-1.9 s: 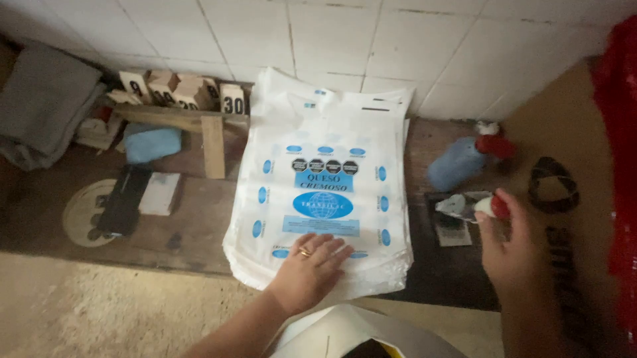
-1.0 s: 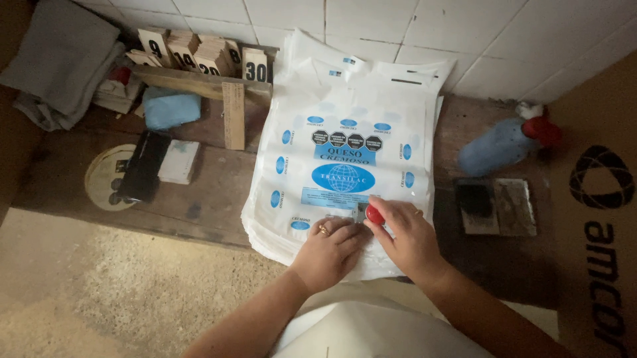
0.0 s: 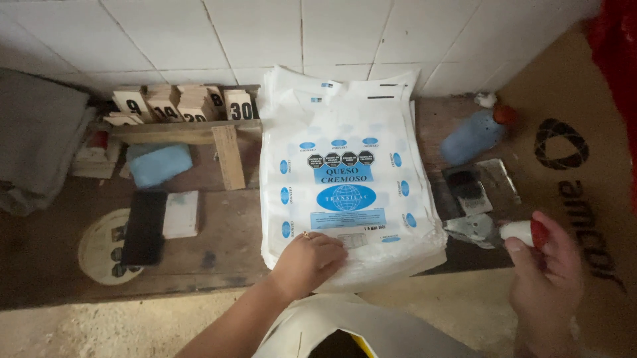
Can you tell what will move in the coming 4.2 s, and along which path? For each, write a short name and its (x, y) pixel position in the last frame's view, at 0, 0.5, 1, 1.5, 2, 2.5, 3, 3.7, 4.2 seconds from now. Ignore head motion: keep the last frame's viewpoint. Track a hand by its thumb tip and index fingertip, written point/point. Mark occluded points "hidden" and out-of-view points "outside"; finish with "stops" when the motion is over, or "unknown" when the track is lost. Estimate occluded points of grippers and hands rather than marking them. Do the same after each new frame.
date stamp with red and white handle: (501, 232) (418, 214) (428, 196) (479, 217) (431, 221) (448, 221) (393, 203) (390, 212) (447, 189)
bunch of white printed cheese bags: (344, 179) (339, 166) (341, 167) (346, 170) stops
left hand: (342, 261)/(345, 257) (313, 219)/(316, 206) (335, 237)/(335, 205) (347, 241)/(346, 229) (342, 233)/(342, 229) (342, 225)/(343, 225) (350, 241)/(357, 236) (341, 223)/(342, 218) (345, 232)/(348, 226)
right hand: (512, 241)/(537, 217) (426, 230)/(436, 201) (437, 215)/(450, 184) (489, 229)/(507, 201) (442, 234)/(450, 206) (457, 235)/(467, 204) (394, 208)/(395, 182) (390, 220)/(392, 195) (458, 199)/(466, 167)

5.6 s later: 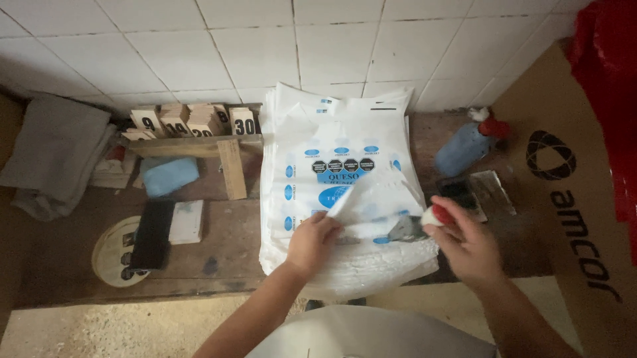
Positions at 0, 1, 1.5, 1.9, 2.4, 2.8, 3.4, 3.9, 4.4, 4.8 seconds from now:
date stamp with red and white handle: (421, 222) (385, 224) (405, 204) (400, 230) (388, 209) (506, 184) (477, 182) (481, 179) (483, 194) (413, 218)
left hand: (337, 230)/(339, 229) (329, 227)/(331, 224) (344, 259)/(345, 247) (331, 233)/(331, 230) (328, 240)/(335, 239) (341, 264)/(339, 237) (345, 253)/(344, 244) (338, 242)/(340, 239) (332, 225)/(332, 224) (327, 221)/(326, 215)
right hand: (428, 232)/(437, 203) (388, 234)/(387, 209) (408, 215)/(419, 188) (404, 238)/(410, 212) (391, 214)/(392, 191) (511, 193)/(525, 166) (475, 188)/(485, 166) (485, 186)/(498, 164) (482, 201)/(493, 180) (412, 228)/(421, 198)

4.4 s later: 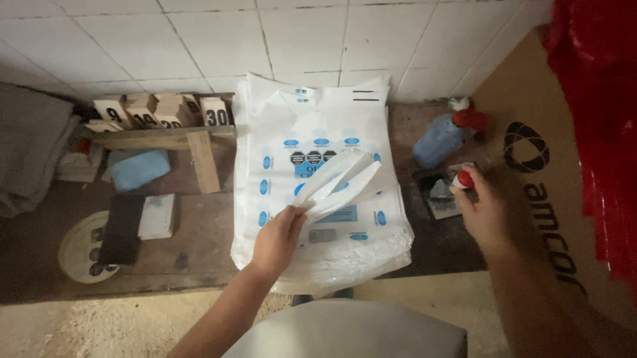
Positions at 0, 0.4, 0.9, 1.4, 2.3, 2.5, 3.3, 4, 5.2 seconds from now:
date stamp with red and white handle: (454, 185) (381, 210) (353, 213) (413, 213) (450, 231) (461, 240) (448, 230) (437, 226) (419, 224)
bunch of white printed cheese bags: (320, 172) (317, 173) (320, 173) (319, 171) (319, 118) (323, 117) (316, 138) (313, 146) (313, 146)
bunch of white printed cheese bags: hidden hidden hidden hidden (319, 203) (319, 203) (319, 203) (317, 209) (317, 216)
left hand: (301, 219)/(302, 217) (297, 215)/(296, 208) (310, 235)/(316, 227) (303, 231)/(316, 223) (272, 107)/(300, 113) (278, 109)/(302, 108) (304, 162)/(304, 150) (307, 242)/(306, 237) (305, 253)/(307, 239)
right hand: (453, 193)/(465, 171) (380, 221)/(388, 190) (355, 221)/(355, 196) (420, 224)/(434, 194) (457, 235)/(472, 213) (466, 242)/(483, 222) (454, 235)/(472, 212) (443, 232)/(460, 206) (424, 237)/(444, 208)

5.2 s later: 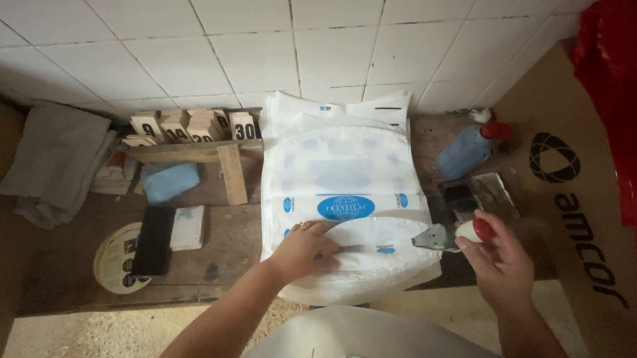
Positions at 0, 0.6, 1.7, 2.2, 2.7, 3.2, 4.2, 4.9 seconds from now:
date stamp with red and white handle: (455, 235) (381, 227) (385, 232) (431, 226) (442, 237) (442, 233) (394, 222) (381, 238)
bunch of white printed cheese bags: (348, 227) (348, 216) (349, 214) (351, 222) (351, 222) (349, 221) (346, 168) hidden
white printed cheese bag: hidden hidden hidden hidden hidden hidden (349, 219) (341, 187)
left hand: (337, 264)/(337, 250) (334, 262)/(344, 248) (336, 244)/(341, 231) (342, 271)/(344, 250) (342, 277)/(344, 247) (335, 248)/(336, 253) (335, 190)/(327, 165) (298, 197)/(291, 170)
right hand: (461, 248)/(480, 219) (383, 234)/(385, 208) (384, 240)/(386, 215) (440, 238)/(450, 206) (447, 246)/(459, 216) (447, 241)/(458, 210) (395, 229)/(400, 205) (383, 240)/(385, 218)

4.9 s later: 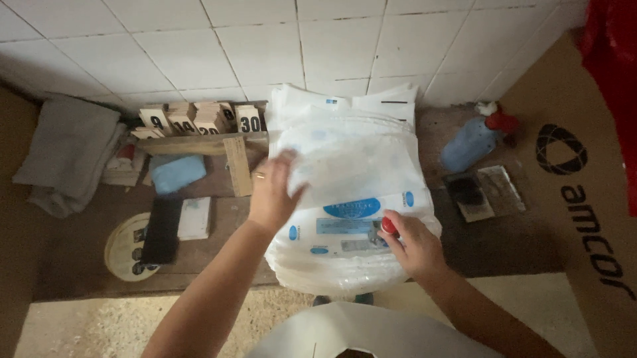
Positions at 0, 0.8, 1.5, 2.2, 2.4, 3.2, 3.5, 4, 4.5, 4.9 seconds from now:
date stamp with red and white handle: (383, 229) (384, 231) (505, 184) (476, 172) (485, 172) (395, 220) (387, 229) (465, 212) (498, 229) (504, 230)
white printed cheese bag: (351, 216) (341, 172) hidden hidden hidden hidden hidden hidden hidden hidden
white printed cheese bag: hidden (351, 213) (354, 211) (348, 163) (351, 159) hidden hidden hidden hidden hidden
left hand: (302, 188)/(295, 161) (281, 164)/(265, 147) (305, 248)/(307, 243) (286, 163)/(269, 146) (297, 183)/(284, 163) (344, 256)/(354, 248) (343, 256)/(353, 248) (328, 246)/(333, 240) (333, 239)/(314, 231) (327, 237)/(326, 233)
right hand: (386, 231)/(388, 208) (386, 239)/(388, 216) (508, 193)/(528, 166) (479, 178)/(483, 158) (489, 181)/(498, 159) (397, 229)/(398, 199) (389, 235)/(388, 209) (472, 218)/(486, 190) (507, 236)/(526, 209) (512, 237)/(533, 209)

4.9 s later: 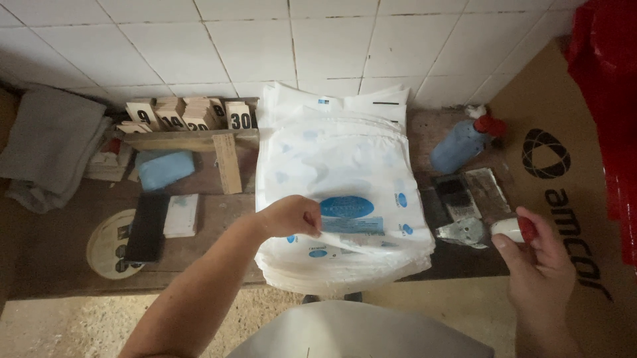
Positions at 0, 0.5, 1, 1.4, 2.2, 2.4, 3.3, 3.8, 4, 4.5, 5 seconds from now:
date stamp with red and white handle: (491, 232) (484, 231) (453, 225) (380, 230) (486, 236) (491, 236) (378, 221) (457, 204) (462, 219) (480, 227) (473, 228)
white printed cheese bag: (346, 207) (348, 195) (341, 171) (341, 171) hidden hidden hidden hidden hidden hidden hidden
white printed cheese bag: hidden hidden (346, 209) (346, 209) (347, 208) (349, 208) (343, 174) (343, 174) (343, 174) hidden hidden
left hand: (317, 236)/(316, 232) (312, 188)/(311, 184) (344, 259)/(353, 243) (343, 253)/(346, 245) (341, 240)/(328, 236) (340, 227)/(329, 233) (367, 239)/(370, 204) (315, 245)/(331, 231) (326, 234)/(326, 234) (330, 227)/(320, 234) (329, 248)/(338, 242)
right hand: (498, 239)/(519, 212) (492, 238)/(510, 209) (458, 235)/(472, 206) (381, 238)/(382, 213) (497, 240)/(516, 218) (500, 241)/(521, 219) (379, 229)/(383, 204) (466, 209)/(478, 183) (470, 222)/(484, 198) (491, 231)/(505, 206) (485, 231)/(496, 208)

